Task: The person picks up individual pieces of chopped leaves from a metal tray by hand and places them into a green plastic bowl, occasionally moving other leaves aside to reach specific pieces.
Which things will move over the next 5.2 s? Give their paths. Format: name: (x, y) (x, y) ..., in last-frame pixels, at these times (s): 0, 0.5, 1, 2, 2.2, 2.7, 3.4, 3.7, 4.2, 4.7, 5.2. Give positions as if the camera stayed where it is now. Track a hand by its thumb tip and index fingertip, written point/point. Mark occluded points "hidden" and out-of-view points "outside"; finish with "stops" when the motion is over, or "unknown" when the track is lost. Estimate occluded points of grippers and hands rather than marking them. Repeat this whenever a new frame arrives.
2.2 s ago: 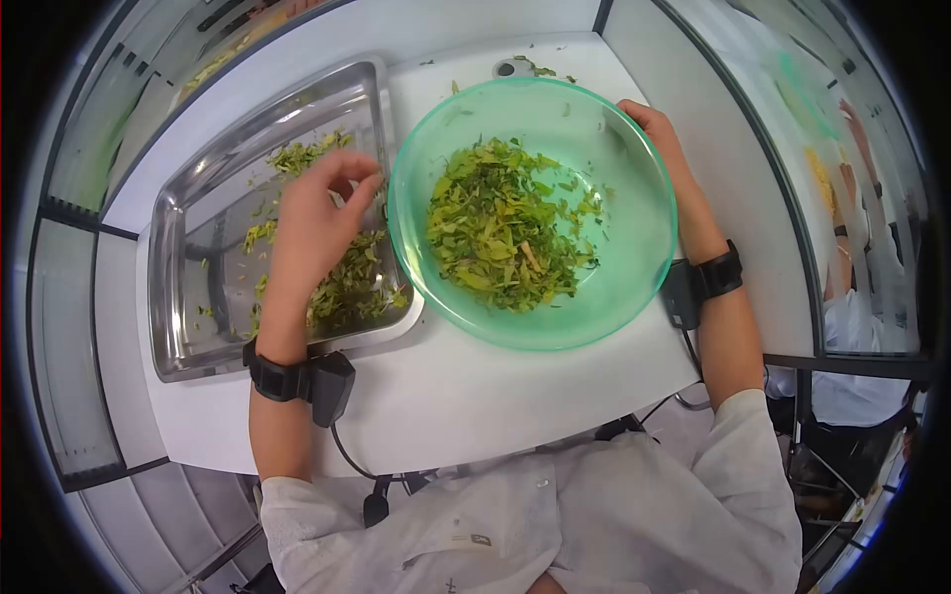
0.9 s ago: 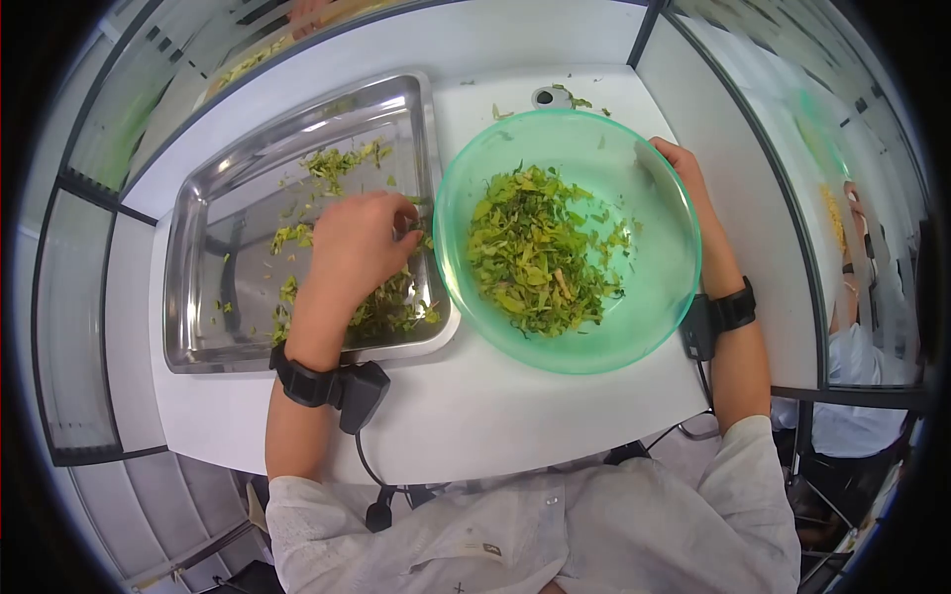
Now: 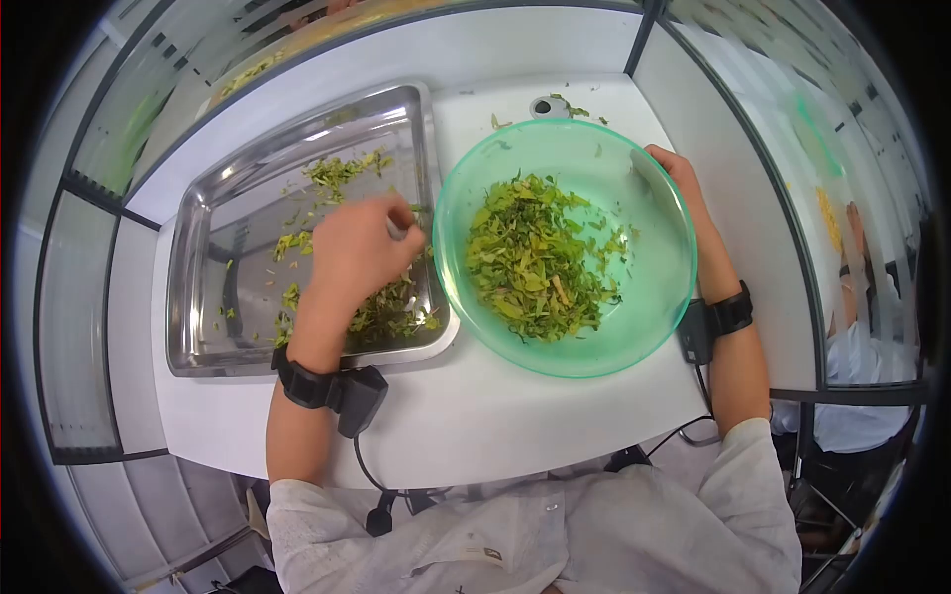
left hand: (411, 229)/(403, 224) (446, 231)/(451, 220) (398, 219)/(416, 221) (388, 199)/(398, 201) (391, 203)/(403, 213) (395, 222)/(389, 189) (413, 198)/(408, 173) (434, 224)/(440, 205) (401, 243)/(410, 226) (438, 227)/(449, 212) (419, 234)/(441, 190)
right hand: (632, 172)/(631, 175) (631, 169)/(637, 178) (631, 170)/(635, 177) (631, 169)/(637, 177) (631, 168)/(636, 177) (631, 169)/(636, 177) (630, 168)/(637, 177) (630, 170)/(636, 178) (631, 168)/(636, 176) (629, 166)/(637, 178) (654, 145)/(647, 174)

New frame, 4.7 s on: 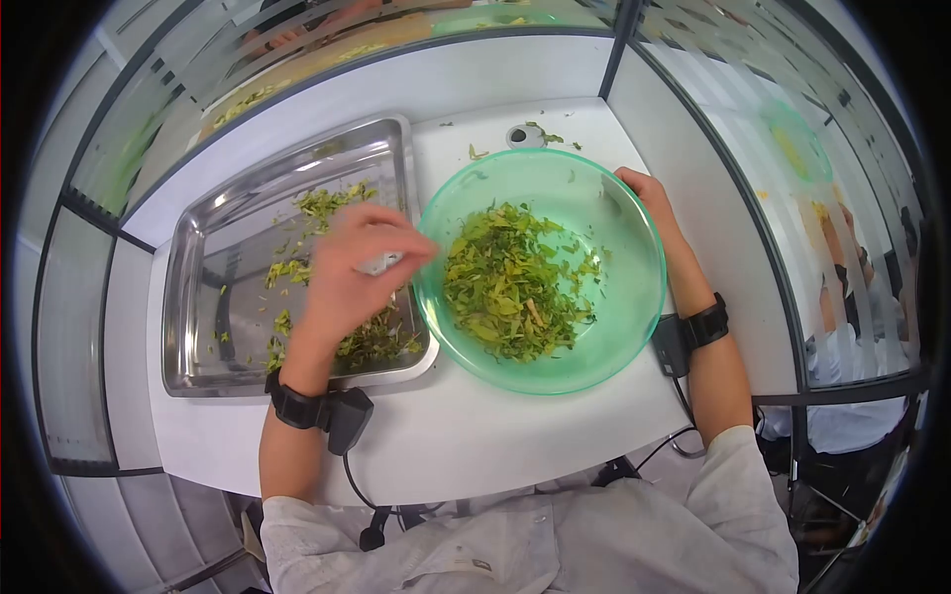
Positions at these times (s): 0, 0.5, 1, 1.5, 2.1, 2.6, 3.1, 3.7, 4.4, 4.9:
green plastic bowl: (539, 270) (539, 272) (579, 242) (565, 240) (530, 254) stops
left hand: (416, 257)/(425, 243) (400, 263)/(419, 221) (433, 292)/(446, 276) (446, 300)/(448, 287) (443, 265)/(451, 242) (351, 301)/(356, 264) (381, 302)/(381, 281) (375, 306)/(379, 294) (358, 284)/(370, 281) (372, 301)/(373, 289)
right hand: (601, 189)/(610, 200) (623, 168)/(618, 196) (664, 161)/(659, 185) (654, 158)/(653, 184) (615, 168)/(603, 187) (615, 166)/(606, 189) (614, 167)/(607, 190) (613, 168)/(600, 188) (617, 172)/(607, 195) (615, 175)/(607, 195)

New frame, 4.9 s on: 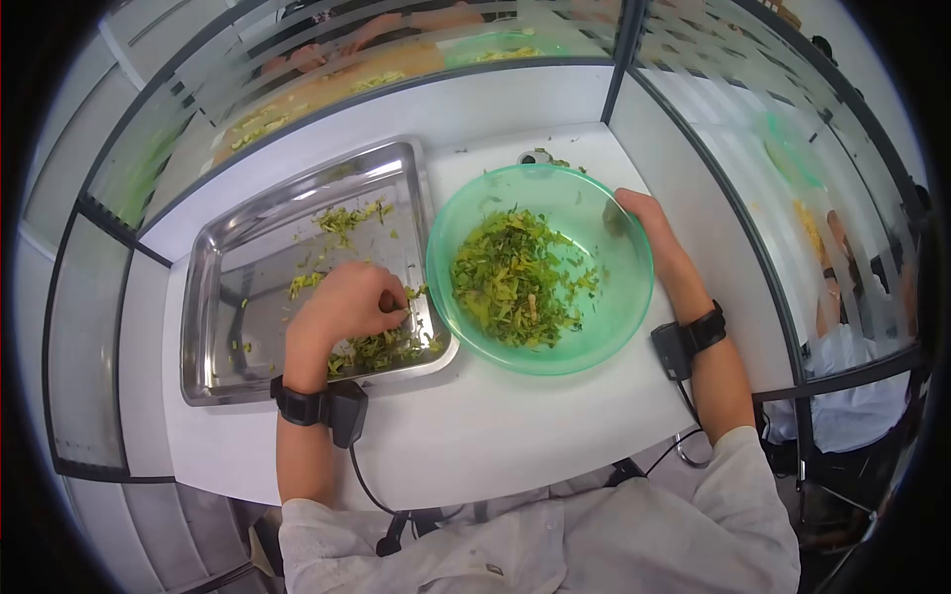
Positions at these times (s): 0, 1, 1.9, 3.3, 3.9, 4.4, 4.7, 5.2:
small green leaf piece: hidden hidden hidden (419, 289) (448, 262) (447, 266) hidden hidden
left hand: (395, 316)/(395, 305) (467, 292)/(462, 282) (384, 263)/(382, 247) (407, 292)/(402, 283) (425, 263)/(435, 256) (426, 266)/(438, 256) (411, 268)/(424, 248) (427, 271)/(424, 257)

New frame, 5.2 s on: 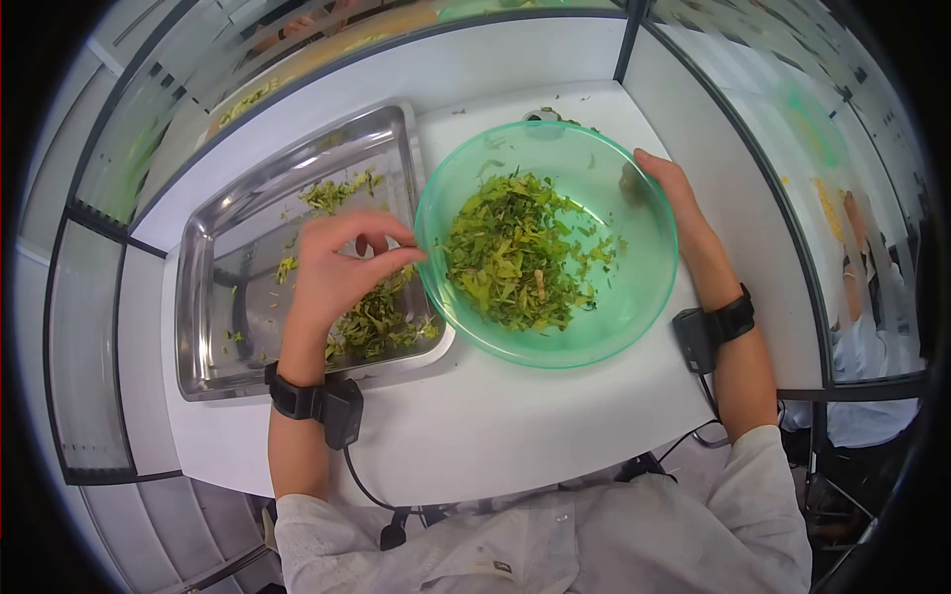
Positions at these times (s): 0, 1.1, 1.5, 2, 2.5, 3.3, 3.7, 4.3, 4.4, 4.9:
left hand: (413, 250)/(408, 235) (412, 238)/(413, 215) (404, 226)/(398, 182) (409, 278)/(408, 258) (408, 277)/(406, 268) (433, 261)/(444, 257) (427, 264)/(422, 254) (398, 231)/(410, 218) (402, 242)/(409, 228) (412, 272)/(412, 262)

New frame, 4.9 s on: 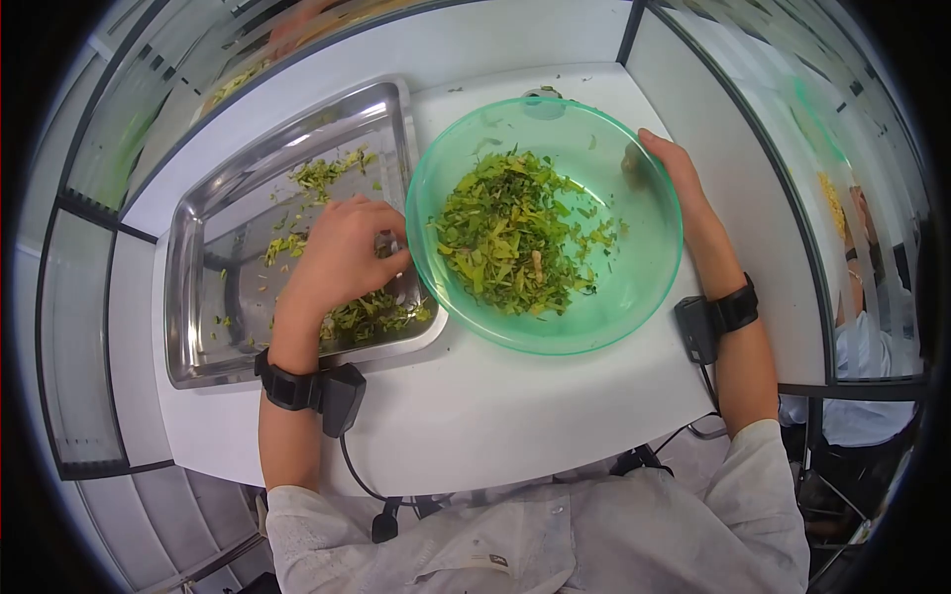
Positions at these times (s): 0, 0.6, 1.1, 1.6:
left hand: (404, 252)/(404, 242) (394, 210)/(397, 195) (390, 212)/(401, 198) (402, 217)/(398, 208)

